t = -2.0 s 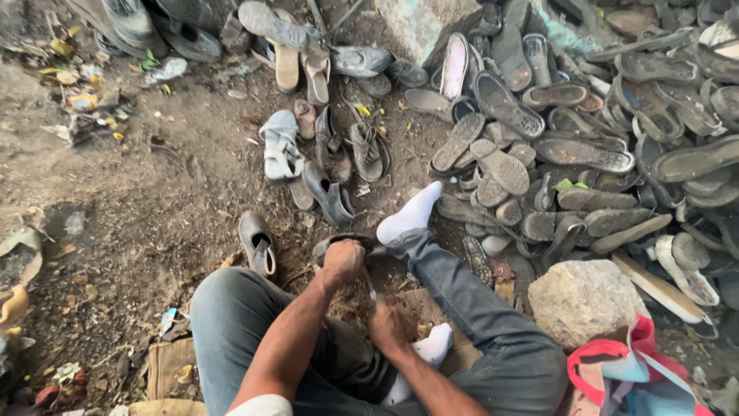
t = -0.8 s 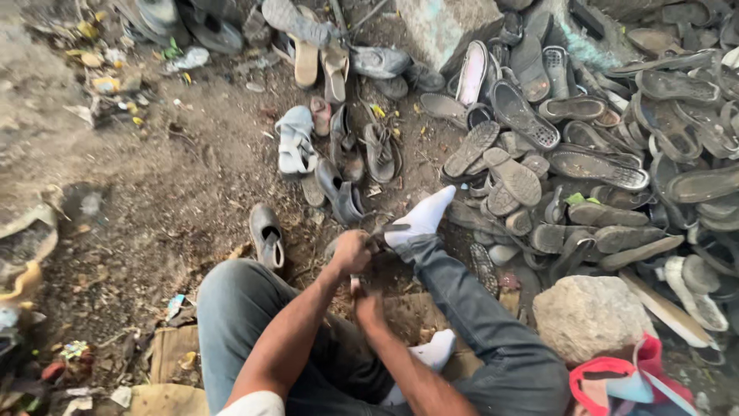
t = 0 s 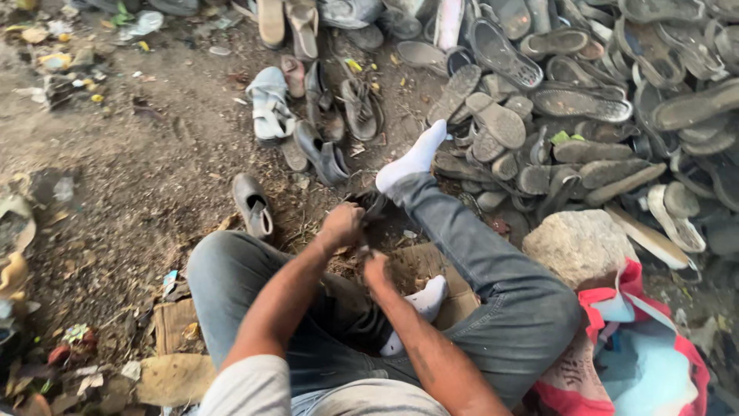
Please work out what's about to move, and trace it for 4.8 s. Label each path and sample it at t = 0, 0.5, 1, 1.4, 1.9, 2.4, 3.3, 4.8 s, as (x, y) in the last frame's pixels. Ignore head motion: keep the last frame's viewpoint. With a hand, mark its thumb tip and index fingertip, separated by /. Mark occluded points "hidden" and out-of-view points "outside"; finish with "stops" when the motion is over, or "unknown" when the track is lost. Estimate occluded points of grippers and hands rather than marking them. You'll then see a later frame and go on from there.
knife with pale handle: (367, 252) (386, 280) (380, 257) (382, 258) (384, 259) (394, 261) (370, 239) (366, 279)
dark worn shoe: (365, 210) (379, 224) (381, 219) (391, 212) (400, 227) (363, 220) (350, 206) (363, 205)
left hand: (364, 224)/(361, 221) (388, 236)/(382, 236) (391, 219)/(391, 218) (396, 207)/(396, 207) (415, 230)/(410, 229) (384, 247)/(385, 240) (365, 212)/(362, 210) (371, 230)/(368, 229)
right hand: (368, 252)/(364, 253) (386, 273)/(384, 273) (380, 270)/(380, 270) (376, 265)/(368, 266) (370, 257)/(364, 258) (391, 257)/(392, 260) (369, 253)/(370, 256) (370, 271)/(369, 265)

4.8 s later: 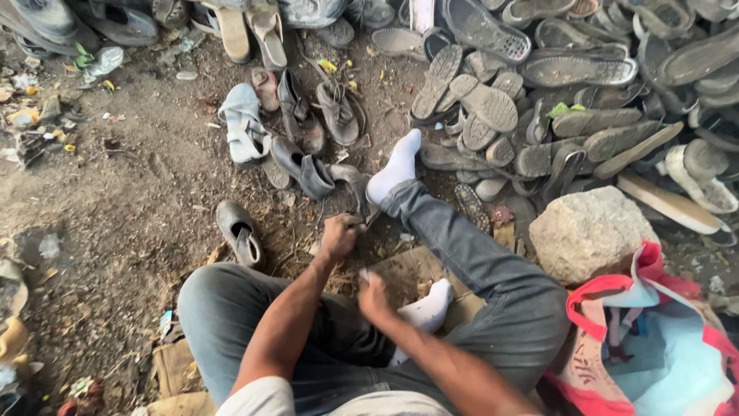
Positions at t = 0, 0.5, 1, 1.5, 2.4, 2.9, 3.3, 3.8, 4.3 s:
knife with pale handle: (364, 273) (364, 271) (374, 217) (297, 195) (383, 281) (361, 268) (370, 222) (361, 249) (389, 262)
dark worn shoe: (351, 199) (356, 204) (340, 213) (324, 188) (374, 211) (365, 216) (339, 210) (342, 218) (291, 231)
left hand: (362, 224)/(359, 222) (363, 216)/(362, 222) (335, 208)/(337, 217) (341, 213)/(339, 219) (387, 234)/(383, 238) (360, 218)/(363, 222) (350, 237)/(341, 235) (340, 243)/(337, 240) (316, 245)/(305, 245)
right hand: (367, 264)/(365, 258) (360, 276)/(356, 283) (366, 248)/(378, 241) (316, 211)/(320, 213) (383, 283)/(379, 286) (357, 277)/(352, 279) (381, 240)/(378, 230) (372, 260)/(372, 259) (407, 285)/(403, 272)

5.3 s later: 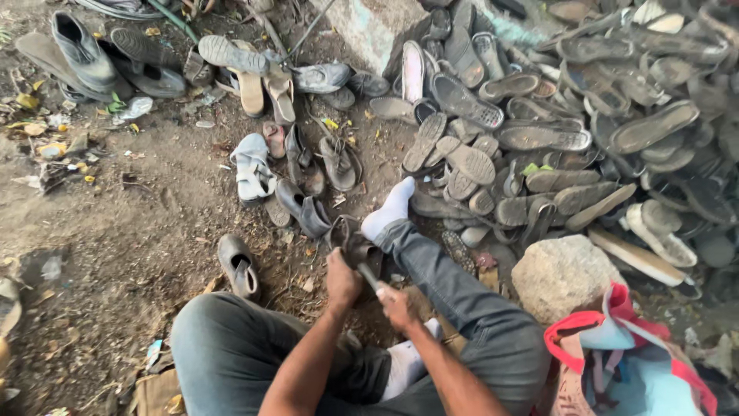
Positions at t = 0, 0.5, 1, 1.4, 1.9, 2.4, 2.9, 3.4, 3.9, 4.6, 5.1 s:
knife with pale handle: (371, 278) (395, 274) (375, 282) (621, 178) (396, 255) (371, 267) (368, 264) (356, 266) (351, 269) (365, 296) (368, 298)
dark worn shoe: (350, 243) (152, 262) hidden hidden hidden hidden hidden hidden hidden hidden hidden
brown shoe sole: (370, 274) (370, 274) (370, 274) (650, 82) hidden hidden hidden hidden hidden hidden hidden
dark grey shoe with purple lining: (303, 209) (303, 209) (303, 209) (303, 209) (340, 222) (342, 235) (340, 223) (344, 226) (345, 230) (366, 242) (379, 239)
left hand: (358, 266)/(339, 250) (216, 298)/(223, 302) (300, 247)/(292, 241) (327, 233)/(317, 223) (327, 247)/(320, 235) (342, 262)/(343, 251) (339, 256)/(346, 252) (334, 257)/(340, 245) (337, 257)/(342, 249) (358, 265)/(365, 258) (369, 251)/(370, 234)
right hand: (379, 292)/(376, 283) (386, 295)/(393, 302) (360, 312)/(367, 310) (590, 155)/(584, 157) (387, 282)/(386, 288) (381, 280)/(386, 284) (370, 273)/(371, 270) (361, 274)/(361, 284) (358, 280)/(362, 295) (364, 310)/(363, 311) (367, 300)/(369, 296)

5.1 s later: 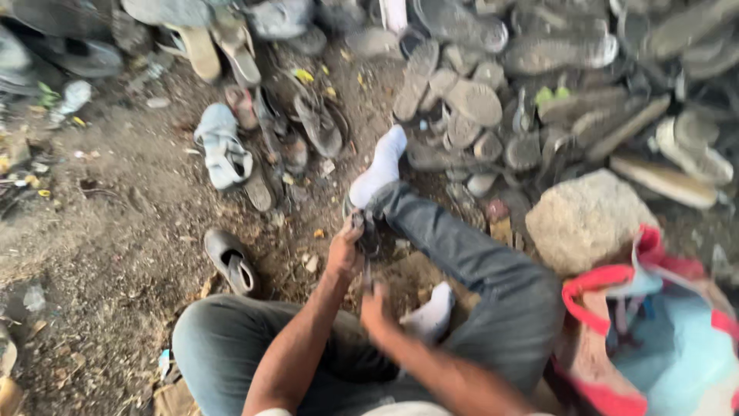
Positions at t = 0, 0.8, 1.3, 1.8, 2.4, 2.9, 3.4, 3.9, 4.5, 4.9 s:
knife with pale handle: (368, 275) (376, 280) (377, 270) (378, 259) (364, 257) (356, 254) (363, 264) (360, 250) (374, 286) (371, 294)
dark grey shoe with purple lining: (365, 231) (374, 238) (377, 241) (357, 238) (344, 231) (341, 229) (334, 226) (336, 227) (349, 230) (354, 239)
left hand: (361, 229)/(361, 210) (377, 254)/(377, 251) (381, 238)/(379, 237) (367, 244)/(362, 244) (349, 233)/(345, 229) (340, 233)/(338, 231) (325, 230)/(318, 215) (341, 264)/(338, 252) (365, 252)/(358, 246) (365, 252)/(363, 250)
right hand: (367, 278)/(369, 273) (373, 283)/(372, 291) (364, 263)/(363, 266) (376, 259)/(372, 255) (367, 265)/(372, 269) (356, 270)/(358, 273) (368, 283)/(369, 283) (365, 263)/(366, 262) (374, 288)/(376, 286) (373, 297)/(373, 298)

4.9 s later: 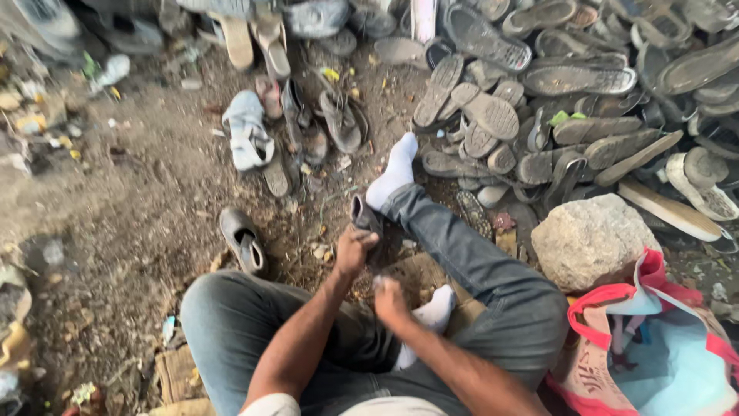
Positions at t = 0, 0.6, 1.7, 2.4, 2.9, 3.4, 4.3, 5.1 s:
knife with pale handle: (376, 277) (382, 257) (384, 260) (372, 259) (377, 229) (533, 178) (525, 218) (521, 216)
dark grey shoe with purple lining: (366, 222) (351, 234) (305, 238) (346, 214) hidden hidden hidden hidden
dark shoe sole: hidden hidden (366, 236) (366, 236) (366, 236) (492, 147) hidden hidden
grey slip-on shoe: (242, 240) (242, 240) (242, 240) (242, 240) (242, 240) (231, 214) (278, 203) (284, 203)
left hand: (375, 236)/(373, 234) (363, 238)/(355, 239) (328, 249)/(320, 251) (344, 231)/(339, 227) (163, 254)/(171, 254) (239, 217)/(222, 212) (279, 224)/(275, 218) (285, 221)/(287, 209)
right hand: (378, 280)/(377, 281) (386, 288)/(384, 290) (403, 280)/(401, 275) (381, 266)/(378, 253) (366, 244)/(372, 241) (493, 166)/(491, 173) (564, 207)/(568, 208) (581, 216)/(584, 219)

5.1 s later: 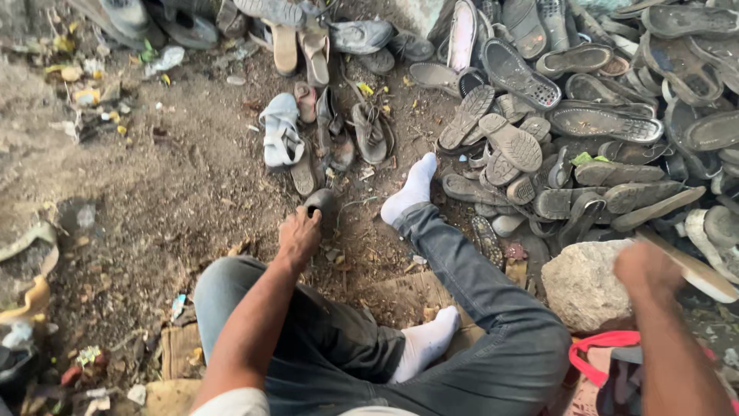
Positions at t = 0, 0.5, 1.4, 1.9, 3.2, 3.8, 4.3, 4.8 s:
knife with pale handle: (545, 255) (543, 253) (492, 228) (368, 226) (367, 246) (356, 256) (386, 283) (385, 267)
grey slip-on shoe: (315, 210) (342, 232) (351, 224) (359, 216) (359, 216) (361, 213) (388, 234) (396, 231)
left hand: (314, 228)/(316, 217) (324, 240)/(327, 224) (361, 247)/(358, 234) (362, 231)/(359, 229) (354, 221)/(347, 225) (358, 218)/(355, 223) (392, 232)/(392, 237) (395, 216)/(397, 223)
right hand: (607, 262)/(610, 265) (582, 263)/(585, 264) (510, 259)/(503, 250) (380, 244)/(379, 234) (373, 255)/(370, 248) (362, 268)/(360, 261) (384, 292)/(385, 287) (380, 270)/(378, 270)

